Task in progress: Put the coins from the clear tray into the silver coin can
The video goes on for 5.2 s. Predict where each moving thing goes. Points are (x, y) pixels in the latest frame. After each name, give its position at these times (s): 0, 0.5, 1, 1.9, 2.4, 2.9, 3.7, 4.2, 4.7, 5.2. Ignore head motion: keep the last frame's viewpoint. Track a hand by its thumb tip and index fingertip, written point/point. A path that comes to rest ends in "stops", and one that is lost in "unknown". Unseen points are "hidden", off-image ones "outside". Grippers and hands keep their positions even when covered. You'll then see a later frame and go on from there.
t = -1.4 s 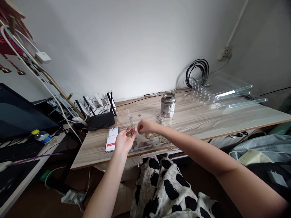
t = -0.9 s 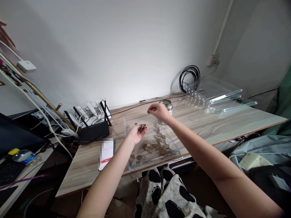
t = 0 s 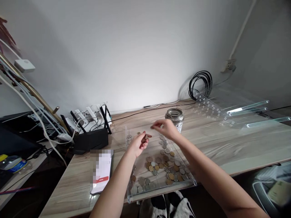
left hand: (147, 133)/(150, 136) (149, 135)/(151, 137) (148, 132)/(148, 137) (149, 136)/(147, 128) (148, 138)/(149, 133) (147, 136)/(150, 132) (146, 136)/(148, 132) (145, 137)/(147, 133) (145, 139)/(148, 133) (145, 140)/(147, 133)
right hand: (154, 125)/(154, 127) (168, 114)/(165, 113) (149, 134)/(144, 135) (149, 135)/(150, 138) (178, 111)/(176, 111) (159, 122)/(154, 122) (147, 136)/(146, 138) (175, 112)/(175, 112) (164, 115)/(162, 114) (162, 117)/(160, 117)

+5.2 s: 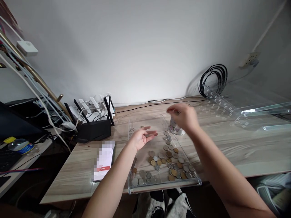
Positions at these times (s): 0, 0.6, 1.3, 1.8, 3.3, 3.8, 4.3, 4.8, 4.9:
left hand: (149, 134)/(151, 127) (144, 124)/(152, 126) (153, 130)/(156, 131) (158, 148)/(157, 139) (145, 182)/(153, 186) (132, 158)/(133, 159) (128, 164)/(129, 165) (144, 131)/(150, 131) (147, 129)/(151, 127)
right hand: (169, 112)/(167, 112) (166, 115)/(162, 113) (185, 109)/(183, 109) (161, 150)/(156, 144) (183, 178)/(176, 179) (138, 183)/(133, 169) (144, 182)/(140, 183) (145, 135)/(143, 135) (146, 133)/(144, 133)

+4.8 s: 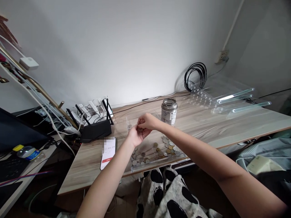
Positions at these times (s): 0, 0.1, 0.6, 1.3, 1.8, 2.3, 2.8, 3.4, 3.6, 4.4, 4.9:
small handful of silver coins: (140, 130) (143, 128) (144, 123) (143, 125) (142, 126) (144, 127) (144, 129) (141, 127) (142, 127) hidden hidden
left hand: (141, 124)/(145, 123) (143, 122)/(145, 120) (143, 122)/(146, 119) (148, 121)/(148, 123) (145, 122)/(148, 121) (142, 119)/(151, 122) (142, 118)/(150, 122) (140, 120)/(146, 120) (139, 120)/(146, 120) (138, 119)/(145, 120) (142, 120)/(146, 121)
right hand: (141, 126)/(139, 126) (142, 125)/(140, 125) (172, 101)/(170, 101) (146, 122)/(143, 123) (174, 100)/(174, 100) (168, 100)/(166, 99) (159, 108)/(155, 108) (171, 102)/(170, 102) (170, 100)/(168, 98) (169, 100)/(168, 99) (171, 101)/(170, 101)

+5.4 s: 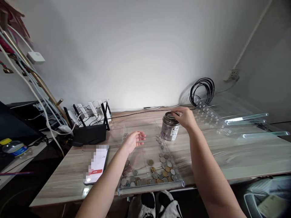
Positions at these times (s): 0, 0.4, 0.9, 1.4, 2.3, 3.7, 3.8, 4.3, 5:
handful of brass and silver coins: hidden hidden hidden hidden hidden (126, 135) (125, 136) (119, 141) (117, 145)
left hand: (140, 133)/(143, 134) (141, 134)/(143, 134) (128, 131)/(131, 127) (133, 139)/(131, 138) (127, 142)/(128, 140) (126, 130)/(127, 131) (125, 131)/(126, 132) (117, 135)/(121, 131) (114, 141)/(118, 135)
right hand: (173, 113)/(171, 113) (156, 135)/(155, 135) (160, 139)/(157, 136) (138, 134)/(137, 130) (151, 134)/(147, 131) (134, 125)/(135, 125) (136, 128)/(138, 127) (133, 132)/(133, 131) (126, 138)/(127, 136)

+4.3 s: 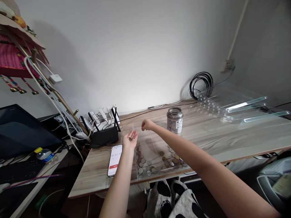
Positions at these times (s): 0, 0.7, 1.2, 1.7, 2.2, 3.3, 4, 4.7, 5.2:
handful of brass and silver coins: (131, 139) (129, 142) (132, 145) (133, 147) (131, 149) (135, 156) (140, 153) (142, 155) (145, 154)
left hand: (128, 134)/(131, 130) (126, 139)/(129, 133) (130, 140)/(130, 136) (131, 143)/(130, 139) (129, 145)/(129, 140) (133, 151)/(133, 144) (137, 148)/(140, 142) (141, 149)/(141, 149) (142, 149)/(143, 146)
right hand: (141, 130)/(141, 129) (136, 136)/(136, 134) (134, 133)/(133, 134) (139, 141)/(139, 141) (145, 150)/(143, 147) (146, 150)/(143, 146) (149, 149)/(147, 148) (151, 148)/(151, 145) (149, 143)/(148, 142)

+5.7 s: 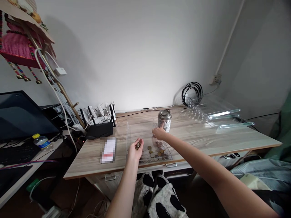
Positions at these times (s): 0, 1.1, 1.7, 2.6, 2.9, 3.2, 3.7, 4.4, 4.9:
handful of brass and silver coins: (138, 146) (138, 145) (138, 145) (138, 146) (138, 132) (138, 124) (142, 130) (138, 126) (140, 129)
left hand: (138, 143)/(138, 138) (138, 143)/(139, 139) (138, 142)/(139, 139) (137, 142)/(138, 140) (140, 129)/(142, 127) (141, 121)/(142, 121) (145, 125)/(146, 121) (140, 123)/(141, 123) (144, 125)/(144, 125)
right hand: (156, 137)/(154, 135) (160, 139)/(156, 136) (159, 139)/(156, 138) (147, 143)/(148, 142) (161, 112)/(161, 111) (166, 112)/(165, 112) (154, 114)/(152, 114) (165, 109)/(163, 110) (165, 112)/(165, 113)

